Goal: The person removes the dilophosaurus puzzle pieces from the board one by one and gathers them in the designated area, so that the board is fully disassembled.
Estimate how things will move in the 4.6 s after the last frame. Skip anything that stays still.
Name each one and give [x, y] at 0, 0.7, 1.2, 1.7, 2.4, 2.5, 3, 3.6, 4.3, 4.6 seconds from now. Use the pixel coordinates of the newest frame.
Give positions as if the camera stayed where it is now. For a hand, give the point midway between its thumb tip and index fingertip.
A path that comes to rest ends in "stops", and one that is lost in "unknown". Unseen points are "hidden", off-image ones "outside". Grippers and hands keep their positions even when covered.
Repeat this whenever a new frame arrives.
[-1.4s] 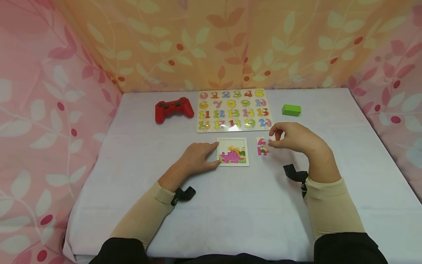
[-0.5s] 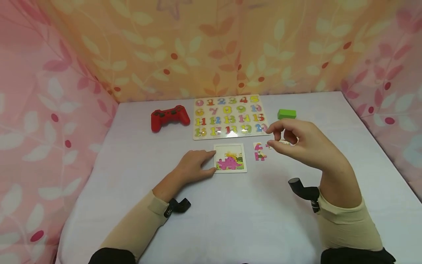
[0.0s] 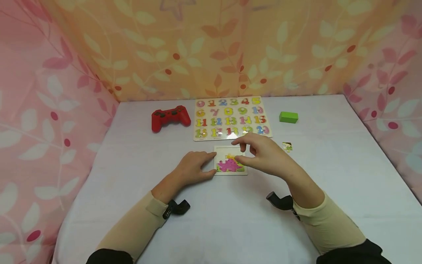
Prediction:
pink and yellow puzzle piece: [230, 160] [230, 159] [231, 158] [233, 158] [243, 141] [248, 139] [266, 130] [279, 140] [275, 156] [274, 157]
right hand: [233, 154] [229, 161] [229, 160] [229, 160] [241, 144] [245, 142] [264, 133] [276, 142] [273, 158] [273, 158]

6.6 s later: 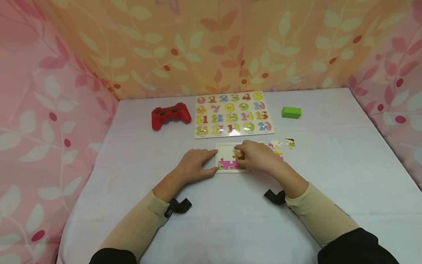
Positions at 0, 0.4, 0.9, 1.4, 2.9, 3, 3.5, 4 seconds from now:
yellow and green puzzle piece: [238, 156] [239, 156] [239, 155] [238, 151] [299, 136] [299, 140] [292, 152] [292, 154]
right hand: [236, 161] [237, 161] [237, 160] [238, 153] [300, 137] [299, 140] [295, 152] [297, 144]

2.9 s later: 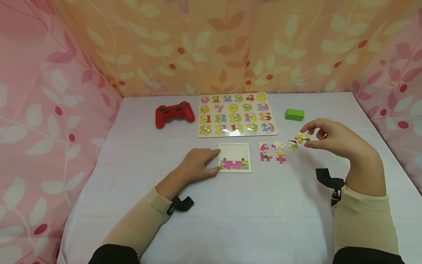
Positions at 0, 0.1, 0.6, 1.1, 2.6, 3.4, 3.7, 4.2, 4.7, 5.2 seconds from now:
yellow and green puzzle piece: [303, 138] [303, 142] [295, 153] stops
pink corner puzzle piece with a green tip: [226, 164] [226, 164] [226, 164] [226, 164] [226, 164] [226, 164] [227, 163] [227, 162] [226, 160] [243, 154]
right hand: [304, 139] [303, 142] [298, 154] [301, 146] [264, 135] [222, 160] [224, 166] [224, 166] [223, 163] [241, 157]

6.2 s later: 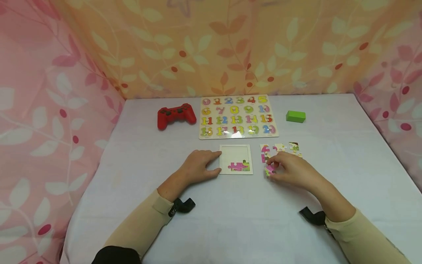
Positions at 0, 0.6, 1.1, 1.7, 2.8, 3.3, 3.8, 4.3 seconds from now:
mostly pink puzzle piece: [236, 166] [236, 166] [236, 166] [236, 166] [236, 167] [236, 167] [236, 166] [253, 153]
right hand: [269, 173] [269, 172] [273, 155] [246, 162] [237, 170] [238, 170] [239, 167] [258, 155]

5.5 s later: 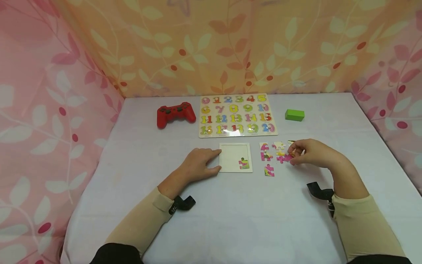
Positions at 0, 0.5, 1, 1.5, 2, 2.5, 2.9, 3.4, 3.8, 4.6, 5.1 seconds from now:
mostly pink puzzle piece: [286, 158] [287, 158] [288, 164] [287, 174] stops
right hand: [290, 160] [289, 161] [293, 163] [291, 175] [285, 173] [293, 156] [282, 145] [246, 154] [243, 162] stops

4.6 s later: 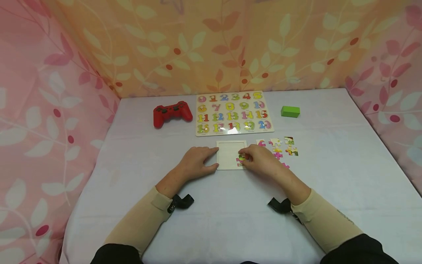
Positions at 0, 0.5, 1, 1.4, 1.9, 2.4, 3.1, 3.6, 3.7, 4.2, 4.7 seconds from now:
green and pink corner puzzle piece: [241, 159] [241, 159] [240, 159] [240, 160] [239, 160] [242, 156] [283, 145] [298, 161] [296, 164] stops
right hand: [240, 160] [241, 160] [240, 161] [241, 162] [241, 162] [245, 160] [287, 151] [302, 165] [300, 167] [300, 170] [306, 162]

